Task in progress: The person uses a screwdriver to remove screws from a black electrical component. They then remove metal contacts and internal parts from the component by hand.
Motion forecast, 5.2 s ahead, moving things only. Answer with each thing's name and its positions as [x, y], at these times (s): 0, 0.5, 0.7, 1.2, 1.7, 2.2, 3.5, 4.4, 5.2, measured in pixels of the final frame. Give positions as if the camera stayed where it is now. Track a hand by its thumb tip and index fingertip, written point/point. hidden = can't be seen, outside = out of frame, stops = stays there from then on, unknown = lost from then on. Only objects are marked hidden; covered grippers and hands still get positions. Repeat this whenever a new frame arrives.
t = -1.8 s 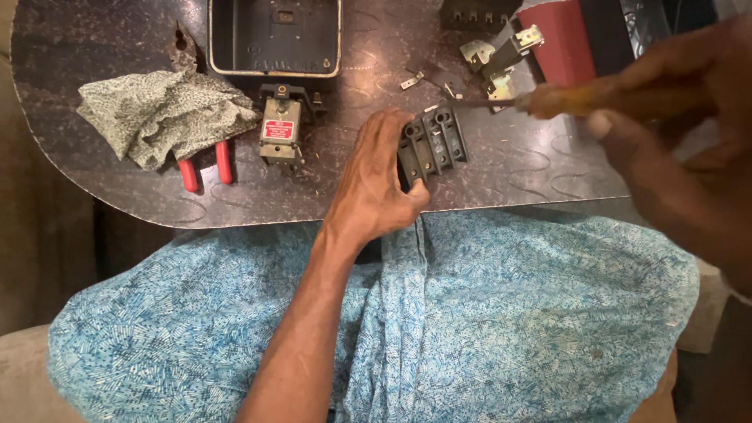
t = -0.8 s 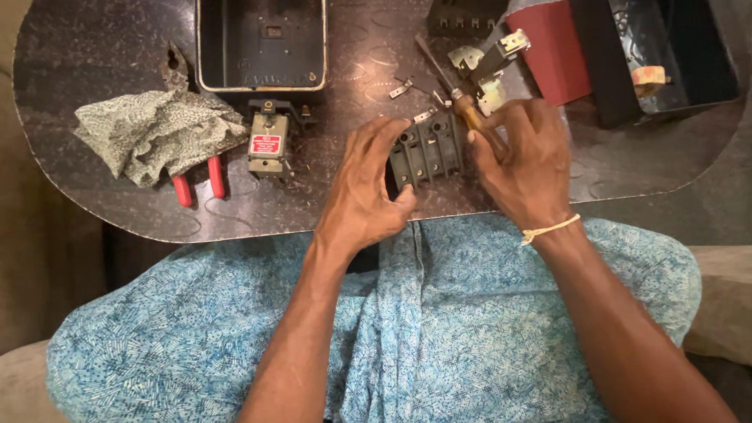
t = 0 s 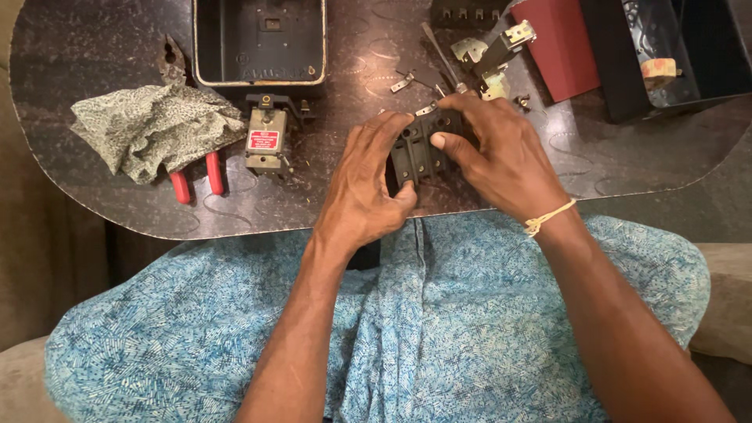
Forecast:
black plastic terminal block: [423, 148] [424, 149] [422, 148] [426, 148] [425, 150] [427, 150] [415, 152] [393, 141] [381, 130]
amber-handled screwdriver: [466, 94] [466, 94] [466, 94] [485, 96] [547, 106] [539, 116] [514, 109] [528, 125] [518, 140]
left hand: [409, 188]/[406, 117] [408, 187]/[406, 116] [409, 187]/[402, 121] [412, 186]/[401, 121] [411, 186]/[398, 121] [413, 188]/[399, 125] [404, 185]/[393, 119] [376, 162]/[369, 89] [360, 114]/[356, 62]
right hand: [431, 140]/[445, 105] [433, 143]/[446, 108] [439, 143]/[449, 107] [515, 127]/[522, 105] [666, 86]/[657, 75] [625, 122]/[645, 103] [525, 93]/[587, 60] [557, 101]/[575, 107] [554, 142]/[580, 138]

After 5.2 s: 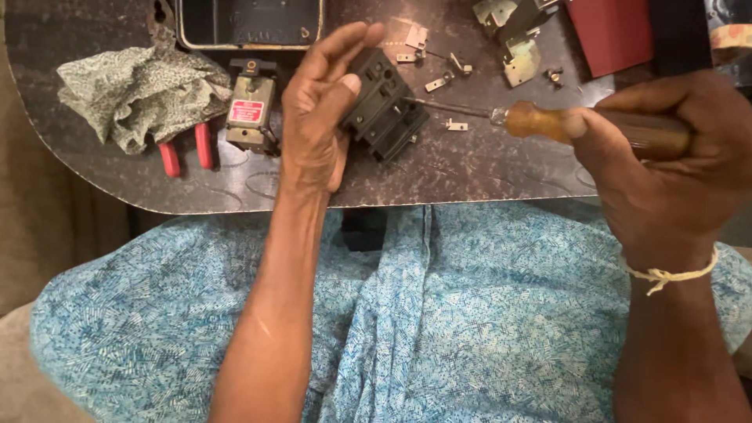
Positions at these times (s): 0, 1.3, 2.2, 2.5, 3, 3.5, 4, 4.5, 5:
amber-handled screwdriver: [538, 121] [518, 136] [486, 150] [498, 139] [467, 143] [479, 138] [468, 147] [474, 142] [468, 152]
left hand: [358, 86]/[358, 25] [369, 87]/[358, 39] [371, 90]/[362, 42] stops
right hand: [581, 125]/[616, 122] [567, 146]/[608, 138] [505, 155]/[549, 142] [537, 164]/[555, 120] [488, 181]/[522, 128] [513, 180]/[537, 150] [506, 184]/[526, 135] [507, 186]/[521, 147] [508, 191]/[511, 142]

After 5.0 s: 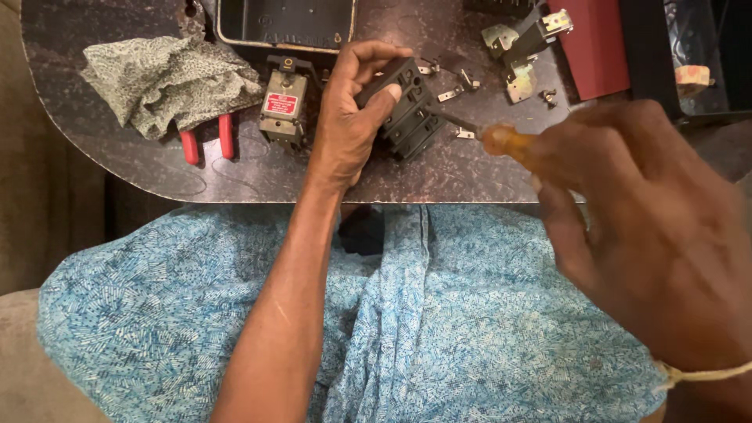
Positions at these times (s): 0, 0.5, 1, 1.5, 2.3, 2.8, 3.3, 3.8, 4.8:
amber-handled screwdriver: [511, 143] [515, 137] [516, 144] [521, 142] [526, 146] [594, 100] [510, 97] [487, 78] [487, 78]
left hand: [401, 93]/[394, 50] [402, 93]/[394, 51] [401, 95]/[392, 47] [412, 107]/[395, 48] [418, 112]/[401, 53] [417, 109]/[400, 49] [421, 113]/[411, 55] [419, 114]/[406, 54] [420, 113]/[402, 49]
right hand: [541, 179]/[548, 136] [549, 174]/[558, 144] [538, 182]/[553, 143] [546, 179]/[560, 149] [546, 175]/[560, 150] [628, 128]/[658, 107] [506, 121]/[538, 116] [436, 122]/[456, 85] [423, 128]/[425, 96]

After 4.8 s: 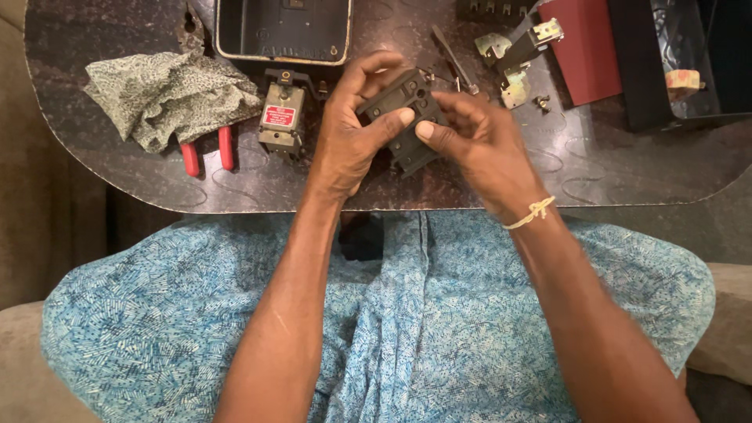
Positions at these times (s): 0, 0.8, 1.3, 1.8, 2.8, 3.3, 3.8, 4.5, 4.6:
black plastic terminal block: [405, 120] [405, 99] [453, 83] [469, 94] [411, 60] [387, 52] [378, 55] [385, 57] [385, 57]
bent metal contact: [460, 141] [460, 141] [460, 141] [460, 141] [460, 141] [460, 141] [460, 141] [408, 138] [412, 119]
left hand: [414, 119]/[395, 57] [411, 106]/[399, 71] [474, 117]/[430, 36] [473, 158]/[499, 77] [381, 78]/[384, 53] [361, 75]/[362, 58] [348, 79]/[355, 59] stops
right hand: [418, 134]/[420, 102] [471, 96]/[453, 81] [490, 72]/[452, 56] [484, 93]/[449, 68] [478, 49]/[456, 54] [491, 35]/[445, 53] [490, 38]/[452, 36] [406, 155]/[438, 111] [410, 140]/[442, 99]

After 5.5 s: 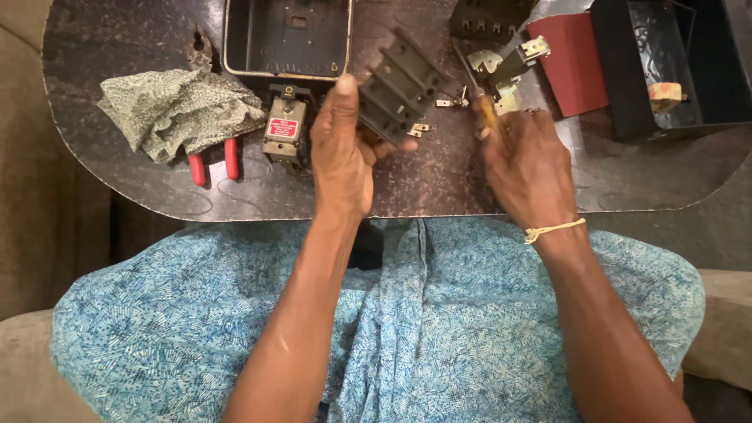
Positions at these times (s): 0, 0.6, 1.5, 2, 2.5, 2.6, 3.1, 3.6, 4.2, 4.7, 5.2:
black plastic terminal block: [397, 89] [415, 118] [416, 119] [418, 119] [416, 117] [415, 117] [413, 119] [412, 121] [405, 117] stops
amber-handled screwdriver: [485, 109] [534, 90] [555, 150] [548, 153] [535, 156] [533, 158] [555, 147] [540, 140] [526, 159] [527, 167] [532, 156]
left hand: [342, 84]/[377, 85] [368, 96]/[389, 105] [366, 96]/[388, 99] [365, 98]/[387, 95] [412, 134]/[391, 101] [411, 135]/[390, 102] [411, 138]/[389, 104] [418, 144]/[395, 117] [420, 138]/[398, 86] [419, 143]/[402, 99] [423, 143]/[403, 100]
right hand: [490, 133]/[505, 131] [573, 98]/[581, 92] [632, 124]/[626, 147] [624, 128]/[638, 140] [609, 132]/[626, 145] [603, 135]/[625, 147] [639, 138]/[637, 143] [619, 132]/[627, 139] [571, 171]/[596, 162] [565, 175]/[589, 153] [577, 166]/[596, 139]

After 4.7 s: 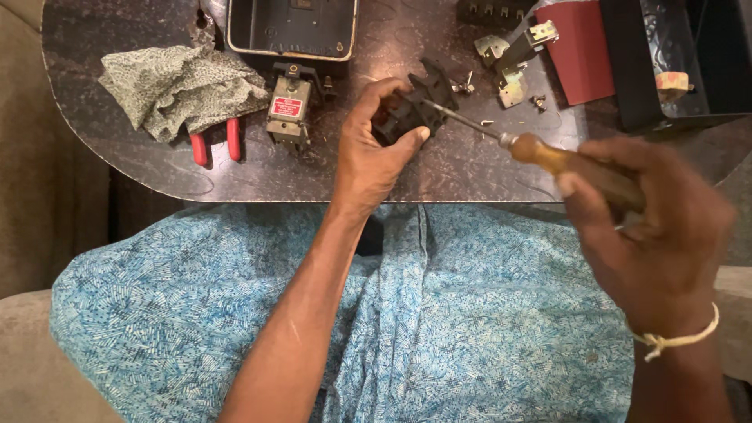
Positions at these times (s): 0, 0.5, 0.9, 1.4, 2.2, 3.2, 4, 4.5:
black plastic terminal block: [416, 106] [415, 108] [411, 104] [409, 103] [417, 111] [475, 116] [463, 131] [454, 116]
amber-handled screwdriver: [537, 153] [542, 143] [530, 146] [547, 131] [496, 104] [517, 87] stops
left hand: [426, 135]/[410, 90] [429, 134]/[411, 91] [423, 131]/[407, 93] [420, 127]/[401, 88] [429, 129]/[408, 91] [464, 177]/[488, 94] [451, 181]/[457, 88] [468, 173]/[446, 70]
right hand: [572, 165]/[596, 143] [584, 155]/[603, 129] [559, 163]/[591, 127] [586, 139]/[604, 127] [499, 125]/[522, 109] [506, 97]/[469, 83] [500, 100]/[474, 92] [510, 90]/[472, 88]

